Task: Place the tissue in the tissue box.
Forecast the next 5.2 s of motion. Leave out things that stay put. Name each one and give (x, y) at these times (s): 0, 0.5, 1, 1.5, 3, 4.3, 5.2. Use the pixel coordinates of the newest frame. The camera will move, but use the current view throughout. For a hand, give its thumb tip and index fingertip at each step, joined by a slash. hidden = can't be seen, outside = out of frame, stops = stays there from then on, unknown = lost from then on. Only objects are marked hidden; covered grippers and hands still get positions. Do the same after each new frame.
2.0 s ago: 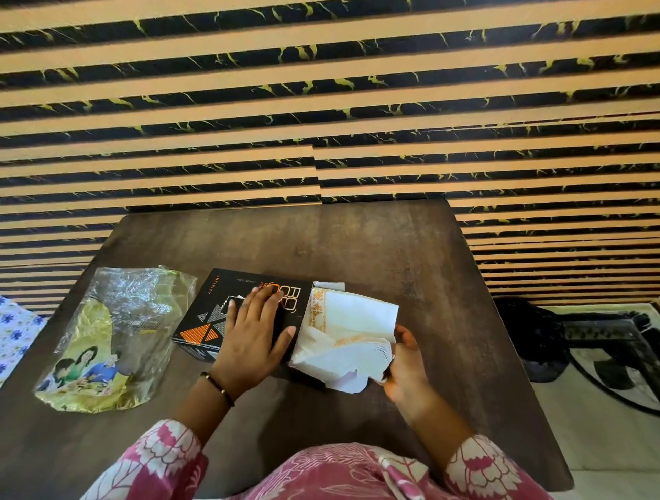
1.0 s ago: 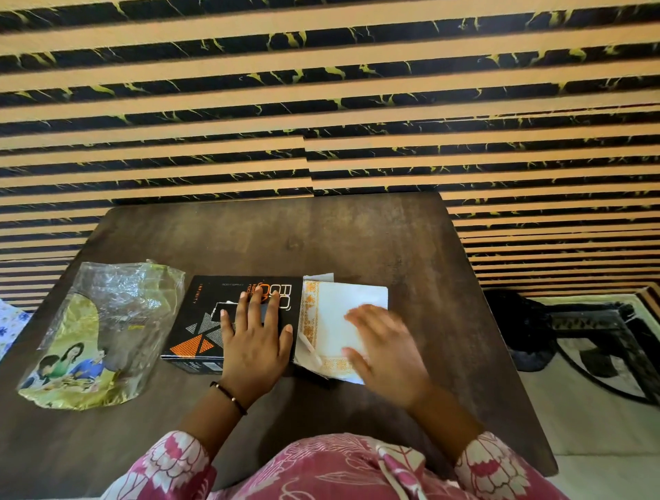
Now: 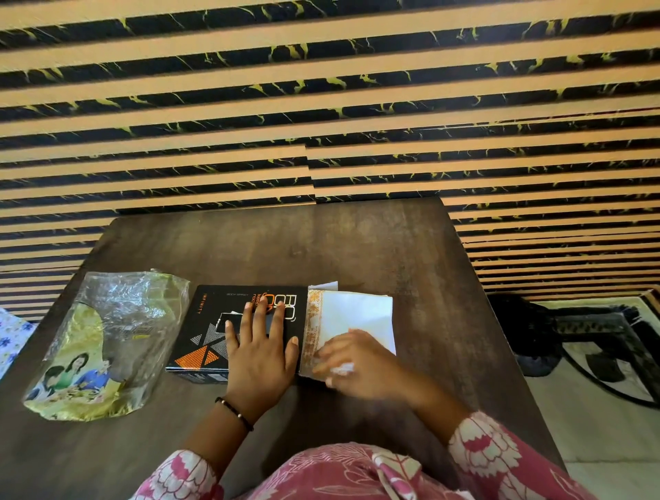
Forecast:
stack of white tissues with orange border: (348, 330) (347, 339) (347, 341) (331, 338) hidden hidden hidden
left hand: (293, 336)/(278, 310) (295, 333)/(279, 307) (294, 334)/(278, 305) (294, 333)/(277, 308) (293, 341)/(280, 315) (296, 371)/(306, 326) (295, 360)/(311, 316)
right hand: (324, 380)/(311, 367) (370, 330)/(379, 332) (363, 335)/(367, 320) (353, 335)/(356, 306) (313, 345)/(298, 342) (334, 317)/(334, 285) (353, 344)/(369, 335)

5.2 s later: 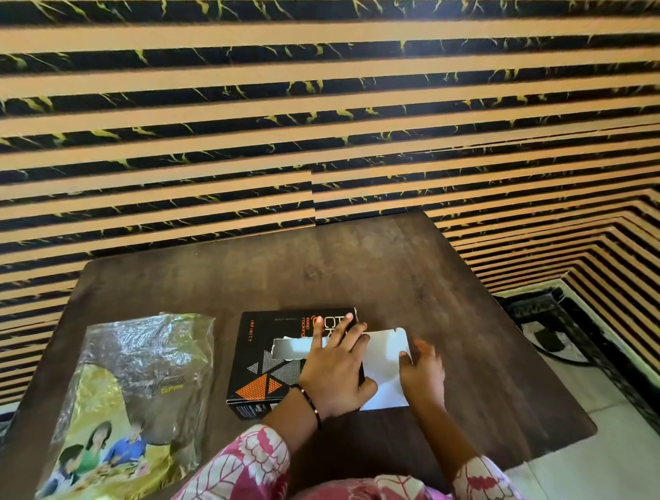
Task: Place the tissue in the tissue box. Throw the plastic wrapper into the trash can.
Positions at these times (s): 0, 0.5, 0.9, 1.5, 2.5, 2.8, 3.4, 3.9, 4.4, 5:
black and orange cardboard tissue box: (295, 361) (294, 361) (299, 360) (295, 361) (290, 295) (272, 250) (265, 233) (268, 239) stops
clear and yellow plastic wrapper: (129, 407) (129, 407) (129, 407) (129, 407) (129, 407) (129, 407) (129, 407) (129, 407) (180, 390) (253, 363)
left hand: (370, 375)/(367, 331) (373, 373)/(367, 319) (365, 348)/(353, 313) (350, 337)/(359, 315) (279, 293)/(268, 281) (264, 244)/(253, 237) (262, 229)/(246, 216) (255, 315)/(236, 293) (256, 395)/(218, 372) (221, 401)/(189, 382)
right hand: (403, 352)/(412, 341) (372, 354)/(365, 338) (362, 346)/(354, 324) (341, 353)/(350, 328) (298, 287)/(308, 257) (280, 242)/(288, 219) (275, 224)/(280, 205) (300, 295)/(294, 280) (329, 385)/(323, 360) (346, 395)/(339, 367)

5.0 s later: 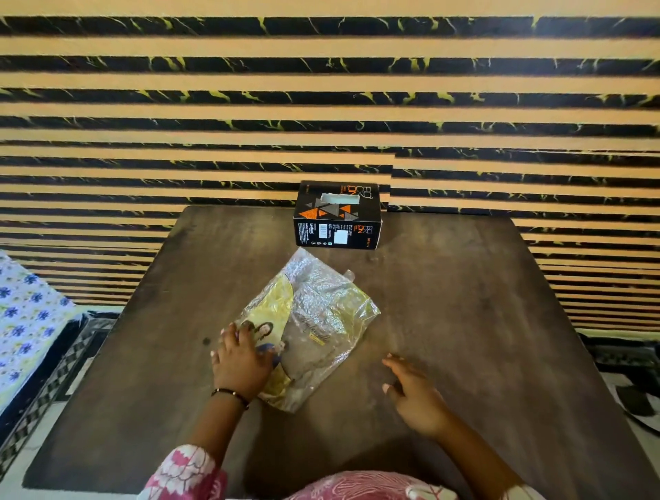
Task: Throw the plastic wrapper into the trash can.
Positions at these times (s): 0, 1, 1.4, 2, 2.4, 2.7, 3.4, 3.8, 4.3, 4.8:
clear and yellow plastic wrapper: (301, 327) (360, 337) (359, 323) (362, 333) (365, 334) (385, 338) (450, 382) (598, 442) outside outside
left hand: (270, 351)/(247, 326) (363, 408)/(344, 383) (339, 380)/(345, 369) (358, 379)/(363, 354) (356, 368)/(361, 340) (372, 374)/(361, 357) (461, 416)/(457, 396) outside outside outside
right hand: (383, 381)/(381, 353) (366, 409)/(341, 382) (352, 392)/(373, 334) (358, 380)/(357, 368) (361, 365)/(386, 327) (374, 377)/(374, 345) (521, 423)/(479, 391) outside outside outside

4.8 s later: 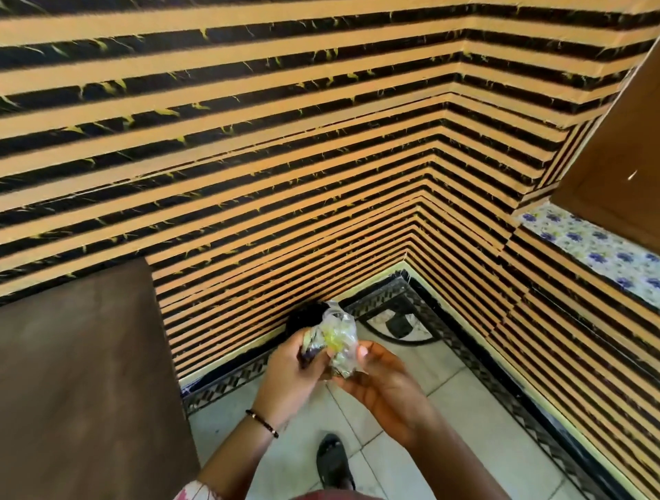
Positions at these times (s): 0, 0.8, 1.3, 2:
clear and yellow plastic wrapper: (333, 341) (373, 254) (357, 285) (311, 338)
left hand: (333, 353)/(330, 331) (353, 266)/(342, 261) (335, 309)/(320, 311) (318, 353)/(305, 348)
right hand: (349, 352)/(342, 350) (380, 258)/(382, 253) (366, 283)/(364, 276) (316, 344)/(311, 342)

